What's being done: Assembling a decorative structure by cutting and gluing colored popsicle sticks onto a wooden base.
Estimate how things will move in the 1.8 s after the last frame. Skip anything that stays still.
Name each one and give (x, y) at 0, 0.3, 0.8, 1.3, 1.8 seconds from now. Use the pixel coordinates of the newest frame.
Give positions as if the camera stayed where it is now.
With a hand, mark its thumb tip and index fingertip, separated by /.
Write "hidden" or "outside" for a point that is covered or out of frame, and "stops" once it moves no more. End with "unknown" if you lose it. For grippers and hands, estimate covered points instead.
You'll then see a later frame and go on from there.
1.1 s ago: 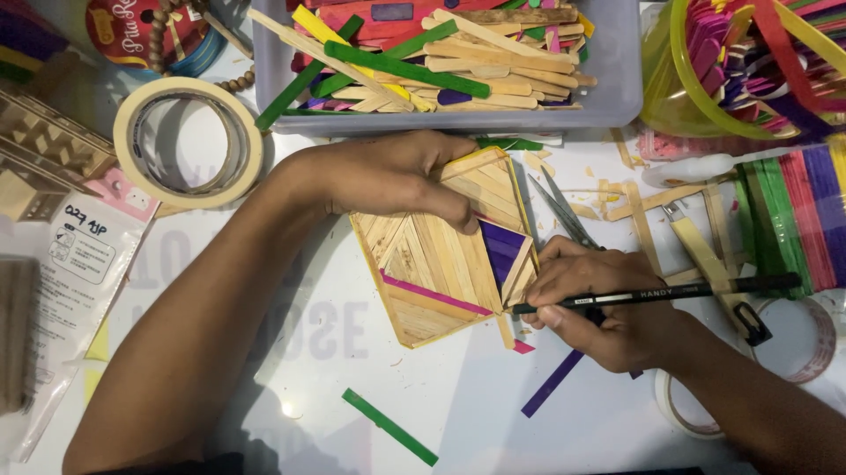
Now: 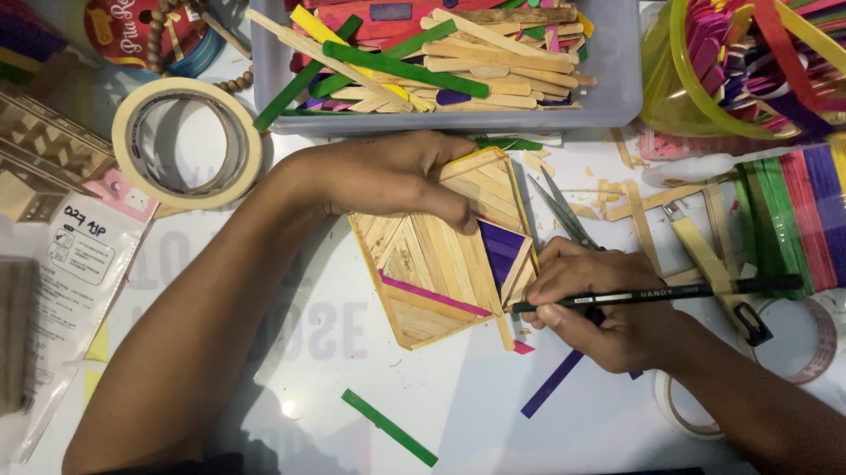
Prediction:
black pencil: (654, 294) (726, 289) (691, 319) (669, 261) hidden
patterned wooden stick base: (443, 251) (448, 259) (462, 291) (490, 319) (490, 319)
plain wooden popsicle stick: (492, 288) (497, 289) (491, 289) (533, 308) (669, 213)
black-handled scissors: (576, 232) (576, 232) (576, 232) (576, 248) (595, 248)
left hand: (479, 229)/(493, 206) (473, 229)/(472, 200) (441, 236)/(448, 190) (486, 279)/(475, 283) (637, 283)/(635, 229)
right hand: (539, 303)/(536, 310) (623, 281)/(610, 263) (679, 274)/(644, 243) (604, 330)/(594, 289) (625, 319)/(635, 249)

